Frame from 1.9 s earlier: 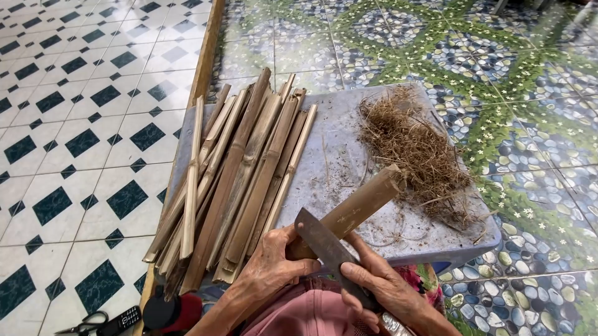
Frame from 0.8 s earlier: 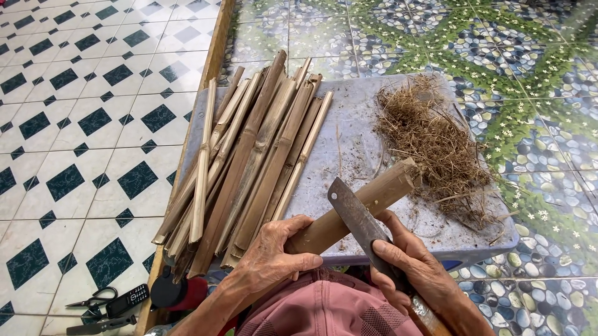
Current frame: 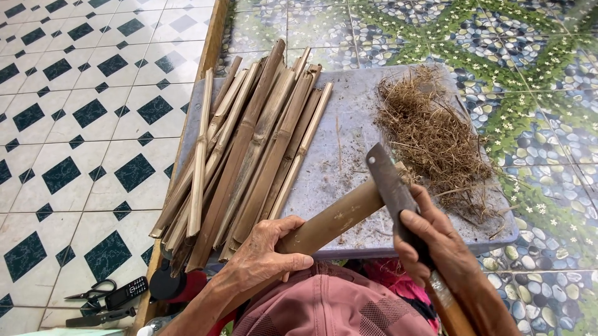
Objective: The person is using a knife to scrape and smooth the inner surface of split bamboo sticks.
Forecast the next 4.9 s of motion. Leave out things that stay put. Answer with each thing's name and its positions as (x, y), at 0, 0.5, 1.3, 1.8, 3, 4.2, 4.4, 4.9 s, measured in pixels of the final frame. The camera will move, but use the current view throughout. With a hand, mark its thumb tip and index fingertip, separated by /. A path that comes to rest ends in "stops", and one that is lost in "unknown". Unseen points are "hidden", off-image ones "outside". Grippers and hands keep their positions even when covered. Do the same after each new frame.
split bamboo stick: (299, 243) (299, 242) (293, 231) (291, 237) (291, 242) (282, 248) (286, 247) (271, 240)
knife with wooden handle: (410, 225) (362, 261) (386, 241) (366, 254) (411, 217) (370, 254) (369, 256) (371, 272)
left hand: (313, 260)/(308, 248) (314, 257)/(326, 234) (311, 242)/(305, 228) (312, 238)/(312, 228) (308, 252)/(317, 236) (297, 257)/(299, 253) (299, 260)/(297, 237) (290, 246)/(285, 225)
right hand: (404, 217)/(398, 195) (355, 255)/(344, 228) (380, 238)/(373, 231) (356, 251)/(350, 249) (407, 214)/(395, 193) (363, 254)/(357, 254) (364, 252)/(365, 257) (366, 275)/(351, 263)

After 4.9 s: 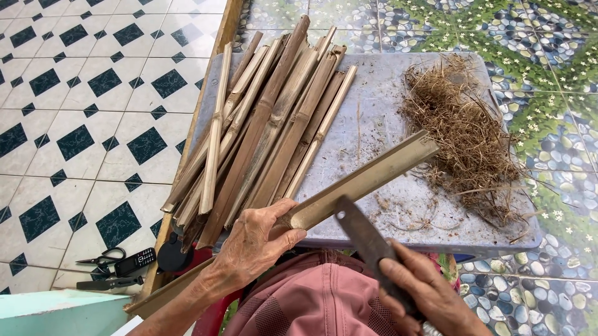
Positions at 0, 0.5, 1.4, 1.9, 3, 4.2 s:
split bamboo stick: (287, 224) (287, 225) (284, 228) (296, 212) (268, 244) (267, 245)
knife with wooden handle: (388, 266) (402, 256) (433, 232) (373, 270) (405, 258) (394, 259)
left hand: (306, 233)/(302, 211) (305, 234)/(302, 215) (302, 235)/(299, 220) (316, 218)/(317, 210) (286, 251)/(286, 236) (285, 252)/(286, 232)
right hand: (383, 269)/(367, 255) (400, 256)/(391, 254) (432, 236)/(420, 229) (364, 268)/(344, 250) (398, 256)/(396, 261) (388, 259)/(374, 253)

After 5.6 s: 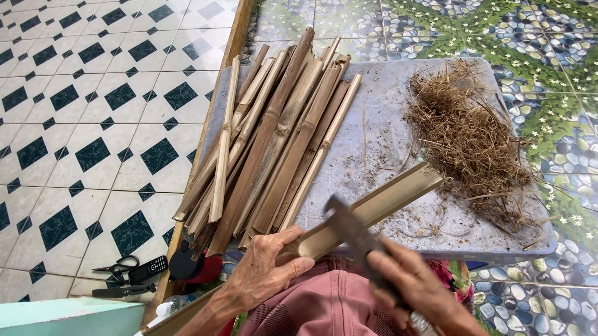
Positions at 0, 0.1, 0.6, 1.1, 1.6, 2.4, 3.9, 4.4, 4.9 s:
split bamboo stick: (294, 250) (286, 256) (288, 250) (290, 239) (290, 239) (280, 249) (295, 256) (304, 242) (299, 252)
knife with wooden handle: (377, 260) (416, 236) (423, 230) (407, 244) (377, 259) (470, 231) (425, 239) (375, 257) (421, 234)
left hand: (313, 259)/(304, 256) (304, 262)/(304, 245) (306, 260)/(303, 240) (305, 243)/(304, 229) (305, 243)/(297, 219) (296, 259)/(288, 226) (313, 266)/(313, 242) (314, 248)/(315, 207) (303, 266)/(320, 219)
right hand: (369, 259)/(359, 258) (411, 234)/(401, 230) (418, 226)/(407, 226) (402, 241)/(395, 240) (368, 257)/(360, 253) (467, 228)/(455, 230) (422, 235)/(413, 200) (371, 256)/(366, 214) (415, 230)/(405, 207)

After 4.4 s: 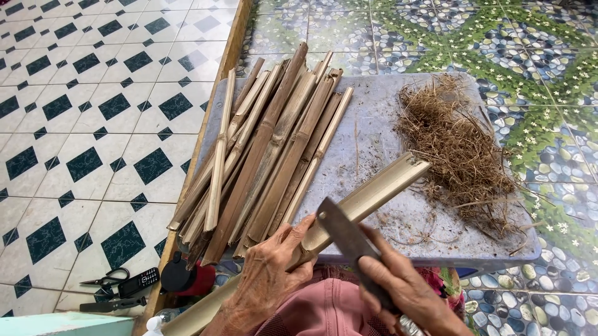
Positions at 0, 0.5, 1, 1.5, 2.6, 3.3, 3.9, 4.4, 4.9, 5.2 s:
split bamboo stick: (299, 250) (294, 260) (296, 255) (299, 257) (295, 240) (317, 232) (310, 237) (305, 244) (298, 244) (298, 246)
knife with wooden handle: (368, 264) (412, 240) (385, 256) (376, 260) (459, 230) (405, 242) (363, 268) (423, 234) (359, 275) (436, 229)
left hand: (309, 256)/(310, 215) (298, 273)/(315, 227) (311, 259)/(321, 222) (309, 261)/(323, 226) (295, 232)/(311, 225) (312, 242)/(323, 208) (315, 241)/(316, 217) (306, 257)/(316, 216) (317, 256)/(303, 214) (308, 257)/(308, 215)
right hand: (364, 263)/(359, 222) (406, 237)/(396, 215) (380, 255)/(365, 235) (370, 256)/(369, 258) (456, 227)/(433, 185) (400, 240)/(394, 203) (356, 260)/(341, 238) (420, 232)/(407, 209) (349, 273)/(344, 276) (425, 225)/(420, 219)

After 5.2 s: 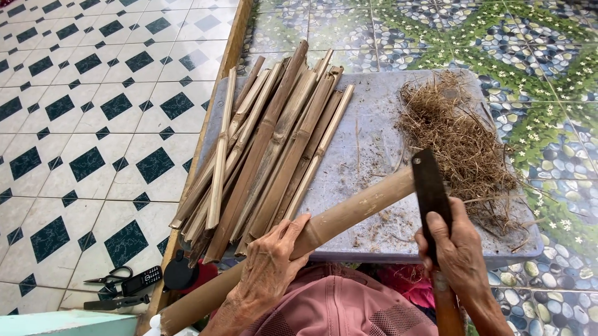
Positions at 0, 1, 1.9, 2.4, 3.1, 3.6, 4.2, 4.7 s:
split bamboo stick: (299, 243) (307, 253) (304, 252) (281, 257) (305, 222) (311, 232) (314, 225) (315, 222)
knife with wooden handle: (437, 224) (384, 250) (428, 229) (507, 209) (410, 233) (394, 234) stops
left hand: (309, 253)/(309, 211) (316, 253)/(333, 235) (311, 254)/(328, 244) (284, 265)/(298, 245) (314, 234)/(312, 202) (321, 233)/(329, 212) (317, 222)/(327, 220) (318, 220)/(329, 210)
right hand: (426, 221)/(421, 215) (379, 248)/(367, 244) (422, 220)/(416, 218) (506, 201)/(493, 197) (404, 233)/(395, 233) (391, 232)/(394, 209) (387, 232)/(394, 211) (386, 234)/(387, 211)

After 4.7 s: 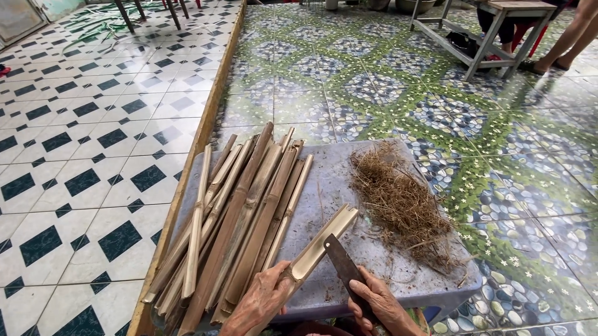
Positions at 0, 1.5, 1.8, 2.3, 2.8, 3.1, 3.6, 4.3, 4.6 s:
split bamboo stick: (288, 279) (290, 277) (290, 278) (289, 278) (290, 279) (305, 289) (314, 289) (288, 276) (288, 271)
knife with wooden handle: (355, 284) (356, 284) (356, 285) (355, 284) (357, 284) (354, 288) (364, 273) (343, 304) (358, 301)
left hand: (290, 277)/(299, 267) (291, 275)/(304, 267) (291, 276)/(304, 267) (289, 277)/(302, 267) (290, 278)/(304, 273) (304, 288)/(313, 286) (312, 306)/(317, 272) (303, 290)/(293, 258) (297, 290)/(286, 258)
right hand: (351, 284)/(350, 263) (350, 282)/(342, 266) (349, 282)/(341, 271) (349, 282)/(340, 271) (350, 281)/(340, 273) (347, 284)/(338, 274) (360, 269)/(351, 250) (336, 301)/(324, 274) (357, 303)/(346, 271)

